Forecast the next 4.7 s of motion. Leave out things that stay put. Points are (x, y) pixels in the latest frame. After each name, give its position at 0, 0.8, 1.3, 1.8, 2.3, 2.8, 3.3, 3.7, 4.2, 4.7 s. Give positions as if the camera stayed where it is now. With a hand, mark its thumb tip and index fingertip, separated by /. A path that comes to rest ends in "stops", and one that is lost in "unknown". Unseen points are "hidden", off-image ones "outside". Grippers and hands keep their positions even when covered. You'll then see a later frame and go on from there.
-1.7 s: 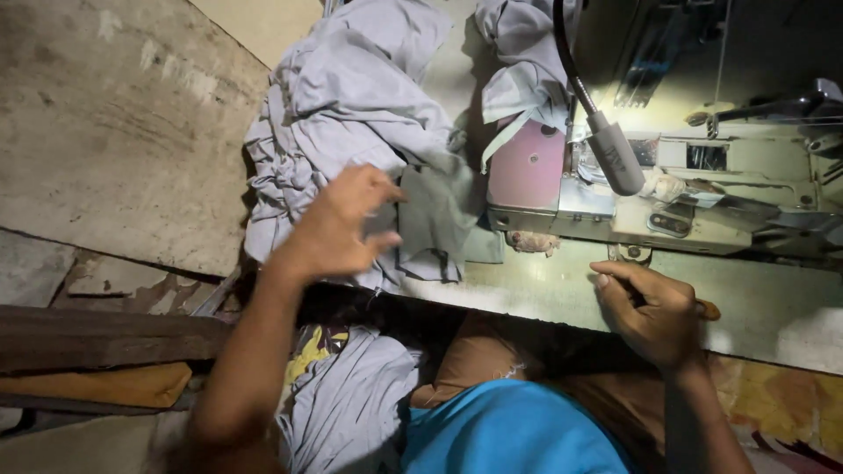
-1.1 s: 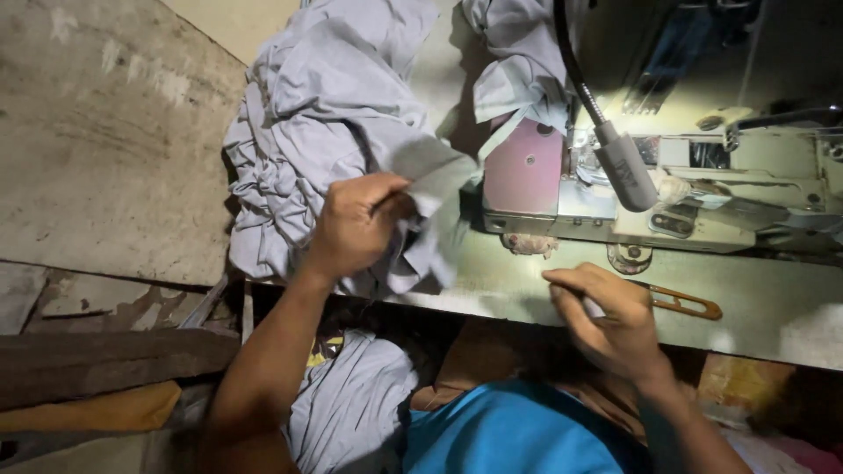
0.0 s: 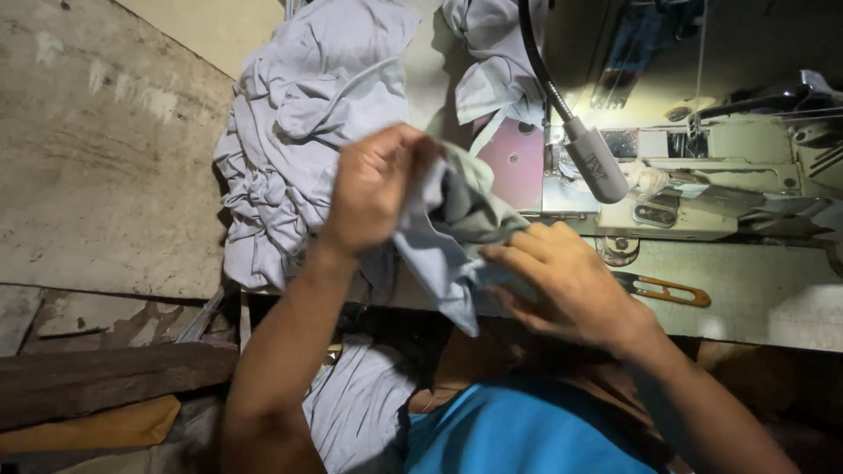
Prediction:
light grey shirt: (448, 230) (455, 247) (498, 252) (496, 249) (516, 264) (521, 263) (499, 197) (531, 262) (539, 261) (536, 248)
left hand: (436, 142)/(437, 169) (489, 184)/(488, 182) (543, 194)/(549, 184) (536, 176)/(543, 172) (539, 195)/(551, 184) (525, 200)/(531, 189) (544, 233)/(563, 222) (560, 212)/(559, 174) (566, 200)/(552, 180) (521, 194)/(557, 177)
right hand: (495, 289)/(488, 257) (505, 325)/(501, 322) (550, 224)/(563, 192) (534, 245)/(534, 236) (549, 252)/(541, 252) (553, 248)/(545, 246) (556, 251)/(549, 250) (564, 261)/(559, 264) (580, 244)/(572, 248) (588, 236)/(579, 238)

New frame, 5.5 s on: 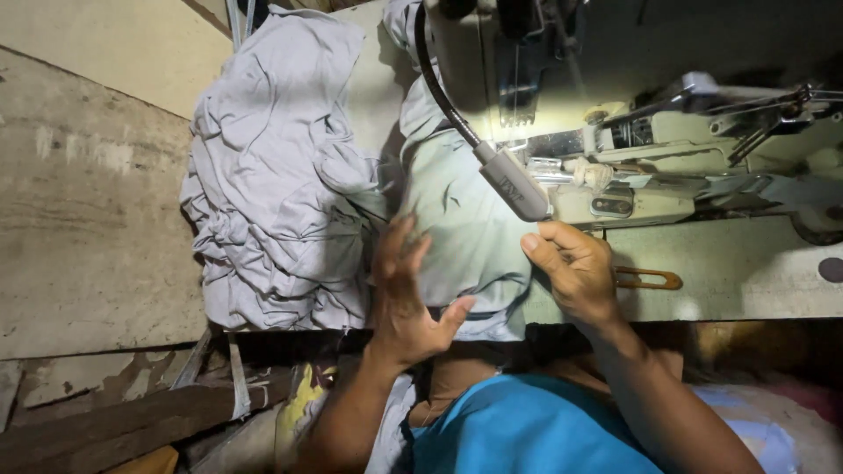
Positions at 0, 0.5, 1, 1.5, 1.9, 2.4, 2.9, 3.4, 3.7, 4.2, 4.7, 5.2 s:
light grey shirt: (468, 230) (456, 262) (451, 259) (446, 258) (415, 270) (399, 267) (442, 252) (415, 252) (410, 260) (398, 230) (431, 217) (387, 253)
left hand: (454, 287)/(428, 237) (406, 282)/(405, 283) (391, 259)/(423, 232) (383, 300)/(391, 219) (328, 275)/(349, 226) (298, 307)/(314, 281) (395, 316)/(381, 248) (307, 296)/(319, 275) (315, 338)/(341, 280) (285, 237)/(304, 202) (370, 262)/(388, 234) (307, 297)/(326, 294)
right hand: (531, 238)/(521, 238) (521, 267)/(520, 283) (522, 245)/(511, 251) (527, 248)/(518, 254) (524, 244)/(516, 257) (513, 266)/(508, 272) (507, 275)/(505, 262) (527, 261)/(523, 278) (524, 248)/(510, 244) (521, 258)/(508, 228) (511, 249)/(495, 238) (523, 257)/(500, 221)

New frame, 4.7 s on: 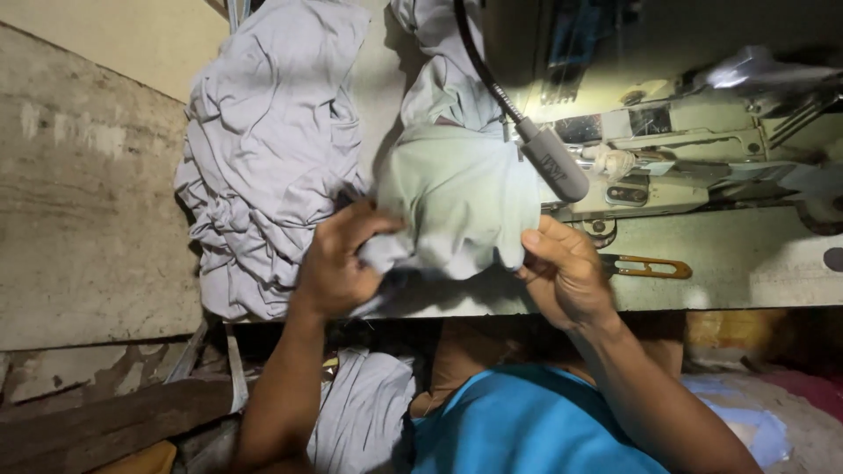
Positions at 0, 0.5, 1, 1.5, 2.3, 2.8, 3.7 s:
light grey shirt: (448, 204) (406, 239) (394, 206) (396, 197) (405, 178) (402, 174) (459, 151)
left hand: (385, 250)/(406, 220) (325, 284)/(344, 281) (483, 234)/(516, 213) (476, 207)/(521, 197) (468, 211)/(521, 196) (462, 210)/(520, 203) (450, 225)/(436, 138)
right hand: (529, 237)/(512, 227) (543, 244)/(519, 208) (535, 236)/(517, 211) (553, 235)/(530, 206) (577, 217)/(549, 198) (564, 225)/(536, 191) (594, 248)/(582, 222)

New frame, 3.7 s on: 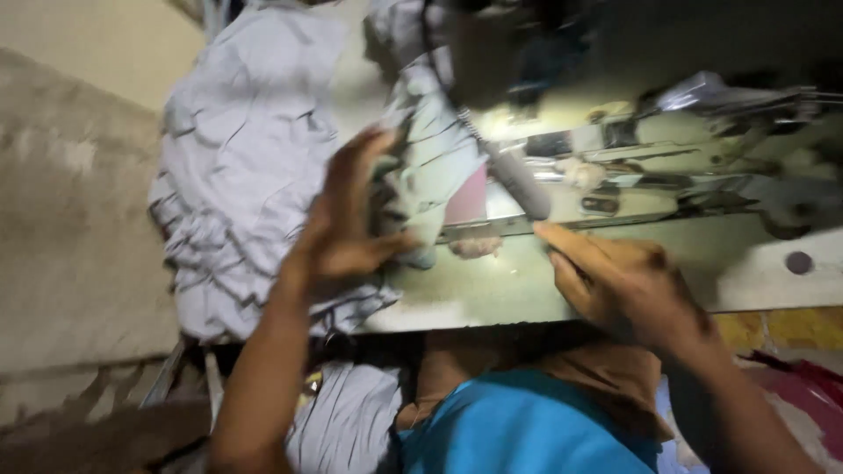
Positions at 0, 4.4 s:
light grey shirt: (428, 165) (383, 105)
left hand: (422, 237)/(405, 151) (157, 238)/(171, 246)
right hand: (562, 256)/(549, 231) (536, 318)/(528, 305)

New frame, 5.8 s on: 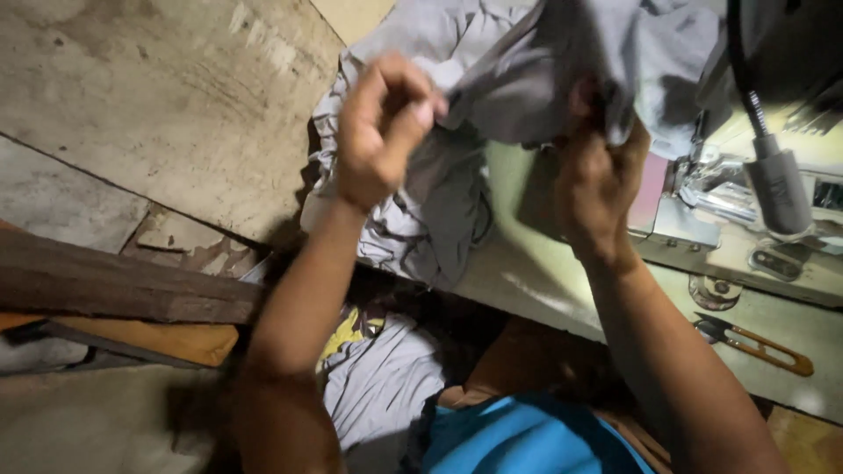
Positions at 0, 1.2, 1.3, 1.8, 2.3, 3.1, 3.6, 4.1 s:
light grey shirt: (527, 86) (478, 188) (487, 185) (458, 177) (451, 195) (597, 261) (630, 273) (646, 264)
left hand: (432, 108)/(431, 108) (423, 102)/(430, 98) (455, 112)/(458, 113) (482, 137)/(495, 113) (488, 169)/(483, 167) (690, 203)/(665, 212) (688, 226)/(700, 193) (676, 222)/(693, 189)
right hand: (623, 117)/(589, 145) (546, 285)/(587, 298) (555, 275)/(572, 248) (478, 193)/(473, 193) (484, 239)/(483, 233) (659, 294)/(650, 301) (685, 291)/(673, 289) (707, 279)/(694, 272)

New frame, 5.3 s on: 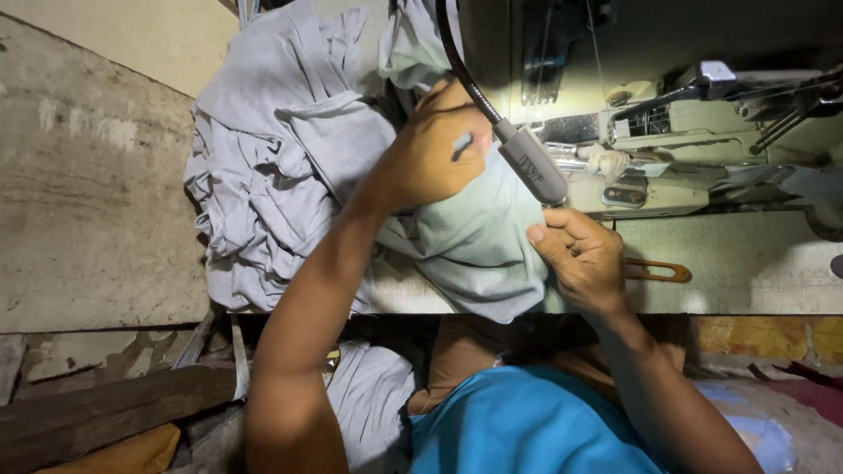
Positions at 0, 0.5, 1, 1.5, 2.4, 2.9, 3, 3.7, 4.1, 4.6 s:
light grey shirt: (468, 230) (470, 226) (471, 223) (472, 217) (455, 213) (436, 254) (445, 242) (446, 236) (424, 241) (409, 217)
left hand: (471, 140)/(466, 155) (482, 113)/(470, 121) (477, 126)/(459, 122) (433, 235)/(411, 179) (452, 281)/(428, 238) (370, 240)/(372, 227) (382, 250)/(383, 241) (392, 283)/(397, 212) (310, 217)/(323, 207) (306, 184)/(310, 175)
right hand: (534, 231)/(535, 223) (535, 232)/(538, 223) (535, 232)/(540, 228) (540, 241)/(534, 236) (526, 229)/(514, 231) (527, 282)/(523, 286) (525, 293)/(525, 302) (535, 236)/(518, 240) (545, 260)/(540, 273) (524, 236)/(521, 254)

